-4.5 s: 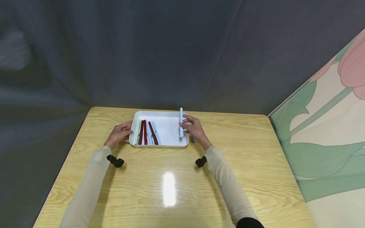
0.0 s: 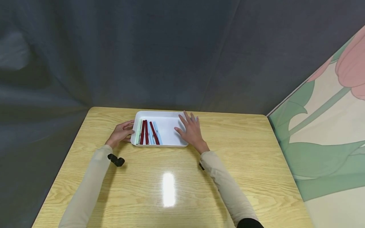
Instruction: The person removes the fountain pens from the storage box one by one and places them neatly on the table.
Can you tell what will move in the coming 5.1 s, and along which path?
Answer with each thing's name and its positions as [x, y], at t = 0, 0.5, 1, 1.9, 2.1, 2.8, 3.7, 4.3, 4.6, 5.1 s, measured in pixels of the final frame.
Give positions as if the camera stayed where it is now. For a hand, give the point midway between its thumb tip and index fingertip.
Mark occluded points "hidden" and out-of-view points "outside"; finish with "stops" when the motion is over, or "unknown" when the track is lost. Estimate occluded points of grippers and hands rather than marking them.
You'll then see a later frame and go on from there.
light blue fountain pen: [157, 133] [157, 133] [157, 133] [157, 133] [158, 133] [164, 133] [170, 129] [175, 125] [176, 124] [182, 123]
right hand: [181, 122] [176, 124] [171, 126] [162, 132] [162, 135] [167, 134] [172, 128] [176, 125] [179, 122] [185, 119]

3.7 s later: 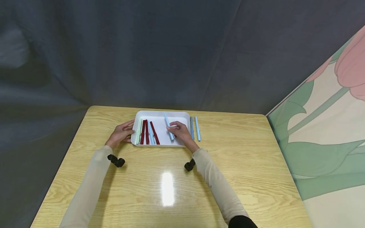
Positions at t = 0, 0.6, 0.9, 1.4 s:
light blue fountain pen: [169, 128] [175, 125] [175, 124] [182, 122]
right hand: [172, 127] [176, 124] [178, 122] [185, 118]

